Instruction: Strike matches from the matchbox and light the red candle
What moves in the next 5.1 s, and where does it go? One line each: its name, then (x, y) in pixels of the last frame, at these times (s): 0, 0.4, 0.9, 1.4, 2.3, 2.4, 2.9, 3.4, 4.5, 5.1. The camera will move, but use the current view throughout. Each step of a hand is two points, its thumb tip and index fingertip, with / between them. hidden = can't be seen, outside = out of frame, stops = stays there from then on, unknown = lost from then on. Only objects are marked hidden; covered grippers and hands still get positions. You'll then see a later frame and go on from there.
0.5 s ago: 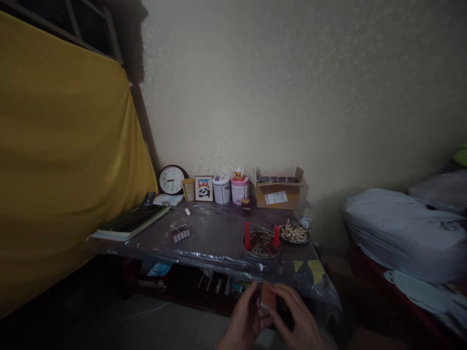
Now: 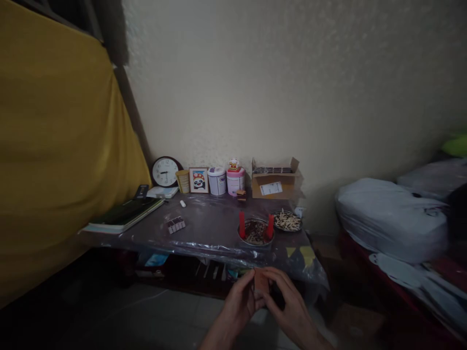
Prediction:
small brown matchbox: (261, 283) (262, 281) (263, 279) (263, 279) (265, 281) (266, 282) (265, 281) (265, 295) (264, 308) (263, 299)
left hand: (253, 271)/(264, 272) (254, 272)/(260, 271) (255, 274)/(258, 270) (257, 275)/(260, 271) (259, 277)/(262, 272) (260, 278)/(263, 272) (260, 278)/(264, 272) (262, 282)/(272, 284) (266, 293)/(274, 305) (260, 285)/(268, 281)
right hand: (267, 292)/(262, 275) (268, 292)/(262, 275) (268, 291)/(262, 274) (269, 289)/(262, 272) (273, 291)/(265, 277) (273, 291)/(265, 277) (274, 292)/(266, 278) (276, 278)/(274, 281) (276, 305)/(276, 311) (280, 282)/(277, 281)

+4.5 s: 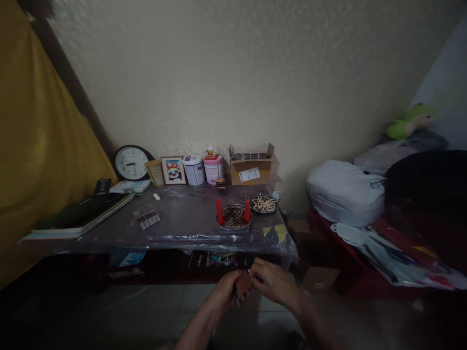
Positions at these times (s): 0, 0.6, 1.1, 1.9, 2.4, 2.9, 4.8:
small brown matchbox: (243, 283) (242, 275) (240, 274) (240, 279) (240, 271) (239, 269) (234, 264)
left hand: (244, 270)/(252, 278) (239, 264)/(247, 260) (237, 262)/(245, 256) (239, 265)/(247, 263) (237, 261)/(244, 255) (235, 259)/(242, 251) (229, 254)/(235, 248)
right hand: (254, 278)/(254, 283) (257, 258)/(254, 258) (256, 258)/(250, 261) (255, 271)/(247, 277) (258, 256)/(254, 258) (254, 254)/(259, 259) (238, 274)/(239, 251)

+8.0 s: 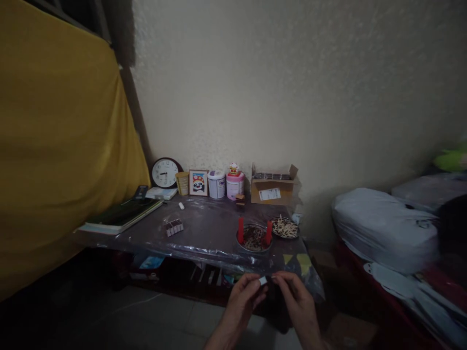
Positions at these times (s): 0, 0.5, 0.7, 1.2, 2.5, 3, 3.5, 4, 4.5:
wooden matchstick: (273, 278) (270, 279) (270, 280) (269, 278) (271, 279) (270, 272) (284, 265) (269, 273) (285, 265)
right hand: (279, 280)/(276, 279) (275, 285)/(270, 283) (275, 285)/(270, 281) (275, 287)/(270, 281) (277, 283)/(271, 280) (279, 279)/(273, 276) (288, 270)/(283, 268) (279, 281)/(273, 279) (292, 268)/(287, 268)

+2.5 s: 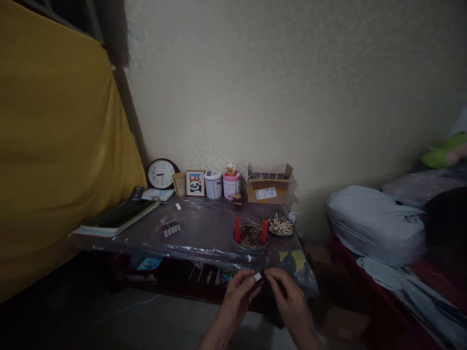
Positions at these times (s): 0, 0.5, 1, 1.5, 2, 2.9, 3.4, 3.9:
small brown matchbox: (258, 278) (255, 273) (252, 272) (256, 274) (252, 272) stops
wooden matchstick: (265, 274) (264, 268) (278, 261) (263, 269) (279, 261) (289, 257) (286, 257) (283, 253)
right hand: (271, 278)/(266, 275) (273, 274)/(266, 271) (281, 265)/(276, 263) (272, 276)/(267, 274) (285, 263)/(281, 264) (294, 261)/(291, 265) (292, 261)/(288, 262) (289, 255)/(286, 254)

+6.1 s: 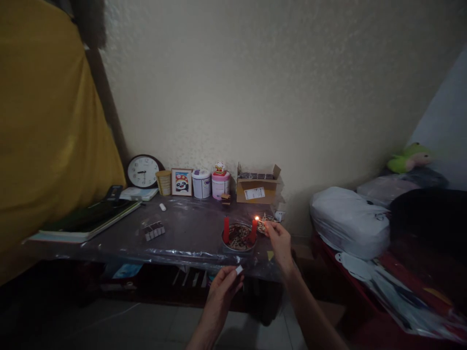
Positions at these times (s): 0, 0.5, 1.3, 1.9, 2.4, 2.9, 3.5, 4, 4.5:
small brown matchbox: (239, 270) (240, 271) (240, 271) (240, 271) (240, 271) (240, 273) (241, 274) (241, 275) (246, 282)
wooden matchstick: (261, 221) (260, 221) (261, 220) (269, 218) (307, 234) (301, 243) (278, 232) (277, 234) hidden
left hand: (235, 272)/(237, 272) (235, 272)/(237, 272) (235, 272)/(237, 272) (235, 272)/(236, 272) (236, 272)/(237, 273) (236, 273)/(238, 274) (237, 274)/(238, 274) (237, 274)/(240, 275) (245, 284)/(242, 280)
right hand: (266, 223)/(264, 224) (265, 223)/(263, 224) (267, 223)/(264, 224) (276, 219)/(274, 221) (304, 240)/(300, 245) (303, 245)/(301, 252) (281, 231)/(281, 232) (280, 236)/(279, 234) (252, 283)/(248, 279)

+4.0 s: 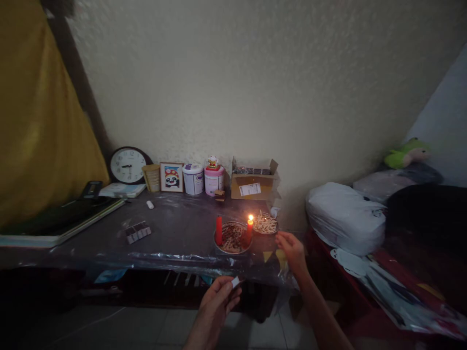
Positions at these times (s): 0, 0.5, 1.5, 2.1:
small brown matchbox: (236, 283) (241, 290) (243, 298) (243, 300)
left hand: (230, 282)/(234, 283) (239, 293)/(237, 287) (246, 302)/(244, 289) (246, 303)/(246, 291)
right hand: (278, 236)/(276, 234) (248, 292)/(244, 286) (247, 307)/(243, 297) (247, 309)/(241, 296)

